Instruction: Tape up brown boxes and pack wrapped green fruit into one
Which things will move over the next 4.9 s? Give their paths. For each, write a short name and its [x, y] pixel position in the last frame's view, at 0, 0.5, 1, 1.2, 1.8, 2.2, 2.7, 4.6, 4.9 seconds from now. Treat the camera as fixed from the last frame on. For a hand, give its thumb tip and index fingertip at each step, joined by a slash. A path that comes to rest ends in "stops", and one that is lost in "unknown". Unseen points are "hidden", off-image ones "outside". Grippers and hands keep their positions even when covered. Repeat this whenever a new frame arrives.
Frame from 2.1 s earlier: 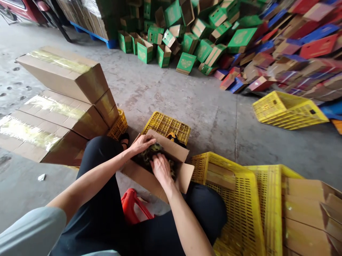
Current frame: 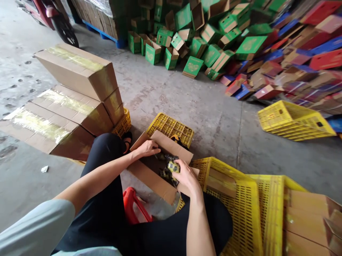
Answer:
plastic-wrapped spotted green fruit: [173, 167] [162, 167] [171, 174] [165, 173] [170, 175] [169, 175] [172, 164] [170, 154] [174, 158]
left hand: [159, 149]/[156, 152] [157, 160]/[159, 155] [159, 151]/[158, 153] [163, 150]/[159, 153] [152, 158]/[156, 152] [154, 157]/[156, 154] [159, 148]/[163, 145] [157, 147]/[162, 144] [159, 160]/[161, 154]
right hand: [176, 172]/[173, 162] [161, 170]/[169, 156] [173, 166]/[171, 158] [166, 171]/[167, 158] [175, 167]/[172, 164] [174, 164]/[173, 164] [172, 160]/[173, 156] [166, 153]/[169, 150] [176, 154]/[176, 154]

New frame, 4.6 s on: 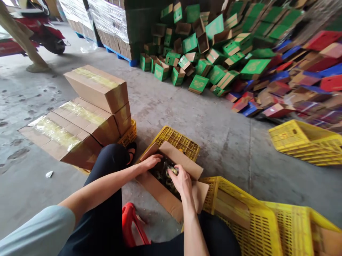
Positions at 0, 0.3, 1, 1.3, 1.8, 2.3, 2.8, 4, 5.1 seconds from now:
plastic-wrapped spotted green fruit: hidden hidden hidden [161, 166] [167, 165] [172, 166] [168, 168] [166, 168] hidden
left hand: [160, 161]/[165, 159] [161, 176]/[164, 169] unknown
right hand: [169, 169]/[172, 166] [179, 171]/[180, 171] [165, 178]/[162, 172] [163, 178]/[166, 169] [160, 168]/[168, 159] [172, 169]/[172, 158] [177, 165]/[175, 163] [174, 165]/[170, 163] [166, 167]/[166, 161]

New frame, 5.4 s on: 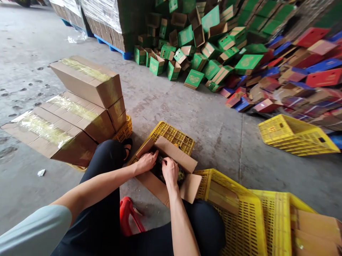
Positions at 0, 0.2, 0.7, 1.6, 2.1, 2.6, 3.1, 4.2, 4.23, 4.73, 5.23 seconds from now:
plastic-wrapped spotted green fruit: [161, 161] [167, 161] [164, 161] [169, 159] [167, 161] [166, 157] [155, 150] [153, 151] [153, 150] [157, 158] [166, 158]
left hand: [154, 163]/[157, 153] [154, 164]/[156, 154] [165, 168]/[166, 160] [163, 156]/[165, 154] [162, 155]/[160, 154] [162, 151]/[166, 159] [160, 152]/[159, 149] [154, 140]/[156, 144] [154, 139]/[156, 144] [160, 146]/[163, 155] [162, 153]/[163, 152]
right hand: [165, 160]/[162, 160] [172, 159]/[172, 160] [174, 158]/[172, 159] [178, 164]/[179, 160] [176, 163]/[176, 160] [172, 163]/[171, 161] [168, 163]/[162, 158] [156, 158]/[151, 158] [157, 157]/[152, 159] [165, 154]/[164, 152] [172, 158]/[172, 152]

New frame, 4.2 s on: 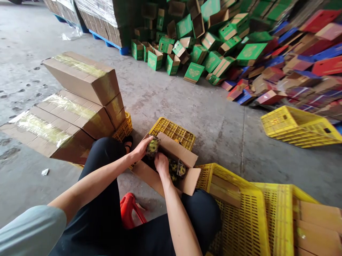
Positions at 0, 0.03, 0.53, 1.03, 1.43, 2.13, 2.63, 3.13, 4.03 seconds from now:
plastic-wrapped spotted green fruit: [153, 146] [153, 146] [157, 154] [166, 153] [168, 150] [170, 155] [168, 155] [165, 150] [165, 155]
left hand: [154, 136]/[156, 140] [153, 135]/[156, 140] [160, 141]/[164, 150] [162, 148]/[163, 148] [164, 153]/[166, 146] [163, 146]/[160, 150] [164, 150]/[165, 151] [160, 142]/[162, 146] [163, 148]/[164, 151]
right hand: [157, 154]/[152, 154] [158, 153]/[153, 155] [166, 149]/[164, 147] [172, 153]/[173, 147] [174, 155]/[176, 149] [181, 152]/[180, 155] [180, 152]/[179, 154] [174, 154]/[173, 150] [174, 153]/[174, 157]

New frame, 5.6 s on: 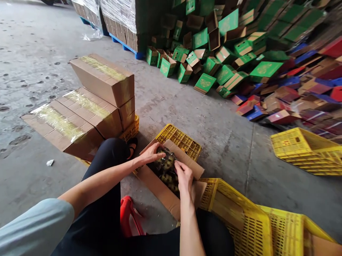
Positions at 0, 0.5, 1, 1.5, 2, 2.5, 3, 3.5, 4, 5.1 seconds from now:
plastic-wrapped spotted green fruit: [167, 161] [180, 170] [177, 168] [178, 166] [176, 165] [174, 162] [176, 165] [175, 167] [176, 166] [164, 154]
left hand: [165, 154]/[164, 149] [157, 164]/[161, 167] [178, 173]/[180, 161] [174, 162]/[176, 158] [173, 157]/[175, 161] [170, 153]/[172, 155] [172, 167]/[176, 151] [173, 161]/[173, 161] [172, 164]/[173, 150] [160, 152]/[167, 149]
right hand: [175, 162]/[174, 161] [191, 169]/[190, 169] [188, 169]/[188, 166] [187, 168]/[188, 167] [187, 167]/[186, 166] [184, 172]/[183, 171] [186, 167]/[183, 165] [184, 170]/[182, 167] [184, 168]/[184, 163] [159, 168]/[165, 160]

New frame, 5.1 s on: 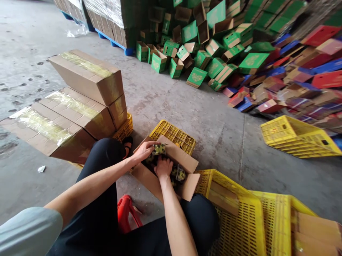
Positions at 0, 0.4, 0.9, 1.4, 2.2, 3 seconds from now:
plastic-wrapped spotted green fruit: [158, 149] [159, 153] [157, 154] [155, 156] hidden hidden
plastic-wrapped dark green fruit: hidden hidden [172, 167] [179, 176] [176, 185] [175, 180]
plastic-wrapped yellow-green fruit: hidden hidden hidden [167, 177] [167, 162] [171, 159]
left hand: [154, 149]/[161, 145] [156, 159]/[162, 156] [156, 158]/[161, 154] [166, 181]/[169, 172] [167, 155]/[165, 157] [169, 153]/[168, 154]
right hand: [155, 165]/[160, 156] [161, 165]/[164, 159] [171, 168]/[172, 161] [183, 179]/[181, 176] [185, 180]/[176, 176] [177, 163]/[180, 164]

